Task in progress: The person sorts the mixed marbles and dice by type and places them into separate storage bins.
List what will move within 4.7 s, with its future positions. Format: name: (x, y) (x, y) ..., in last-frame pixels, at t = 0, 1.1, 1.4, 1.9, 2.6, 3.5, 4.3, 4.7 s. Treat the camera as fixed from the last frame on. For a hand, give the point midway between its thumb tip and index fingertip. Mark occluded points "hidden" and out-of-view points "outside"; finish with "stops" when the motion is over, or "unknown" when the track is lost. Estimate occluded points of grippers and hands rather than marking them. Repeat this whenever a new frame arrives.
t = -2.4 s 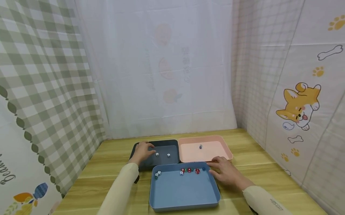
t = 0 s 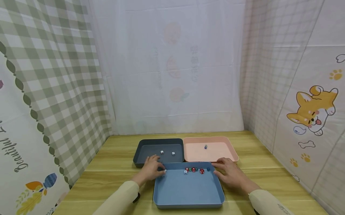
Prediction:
white die: (165, 171) (167, 169) (167, 165) (163, 155) (157, 150) (155, 156) stops
left hand: (167, 175) (170, 172) (169, 168) (166, 158) (160, 152) (158, 149) (162, 151) (163, 155)

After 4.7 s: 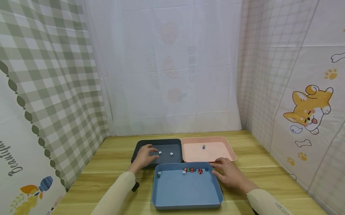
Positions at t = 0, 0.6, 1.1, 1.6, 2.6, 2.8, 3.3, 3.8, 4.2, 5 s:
white die: (184, 173) (184, 173) (184, 173) (184, 173) (184, 172) (184, 172) (183, 169) (175, 157) (162, 150) (148, 151)
left hand: (161, 156) (167, 162) (186, 165) (188, 172) (187, 176) (187, 176) (187, 171) (178, 160) (165, 153) (150, 153)

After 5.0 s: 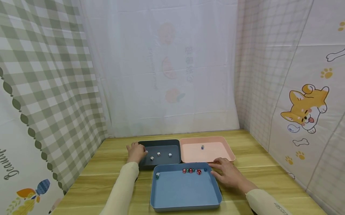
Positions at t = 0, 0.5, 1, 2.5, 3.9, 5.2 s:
blue marble: (205, 170) (205, 170) (205, 170) (205, 170) (206, 170) (206, 152)
left hand: (149, 154) (150, 154) (149, 153) (157, 178) stops
right hand: (213, 170) (214, 170) (214, 170) (214, 170) (211, 172) (210, 153)

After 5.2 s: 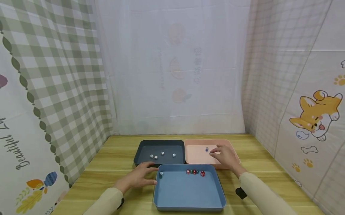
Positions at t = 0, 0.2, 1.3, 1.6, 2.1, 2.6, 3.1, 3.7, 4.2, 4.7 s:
right hand: (215, 155) (216, 153) (216, 154) (215, 153) (216, 152) (216, 151) (211, 154) (205, 166) (203, 174) (202, 177)

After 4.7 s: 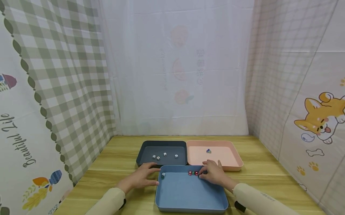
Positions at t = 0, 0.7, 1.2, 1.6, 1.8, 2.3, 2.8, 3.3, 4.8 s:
clear glass marble: (199, 174) (199, 172) (201, 166) (205, 159) (207, 156) (212, 155) (214, 154) (212, 152) (212, 152)
right hand: (204, 179) (203, 175) (205, 168) (209, 160) (212, 158) (216, 156) (218, 155) (219, 154) (202, 160)

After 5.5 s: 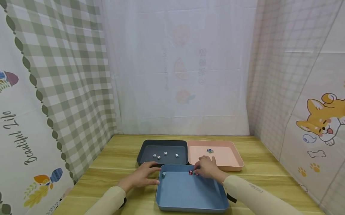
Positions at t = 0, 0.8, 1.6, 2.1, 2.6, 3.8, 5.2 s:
green glass marble: (194, 173) (193, 174) (195, 170) (200, 162) (207, 158) (220, 158) hidden
right hand: (199, 174) (197, 178) (199, 171) (204, 164) (210, 161) (226, 154) (195, 146)

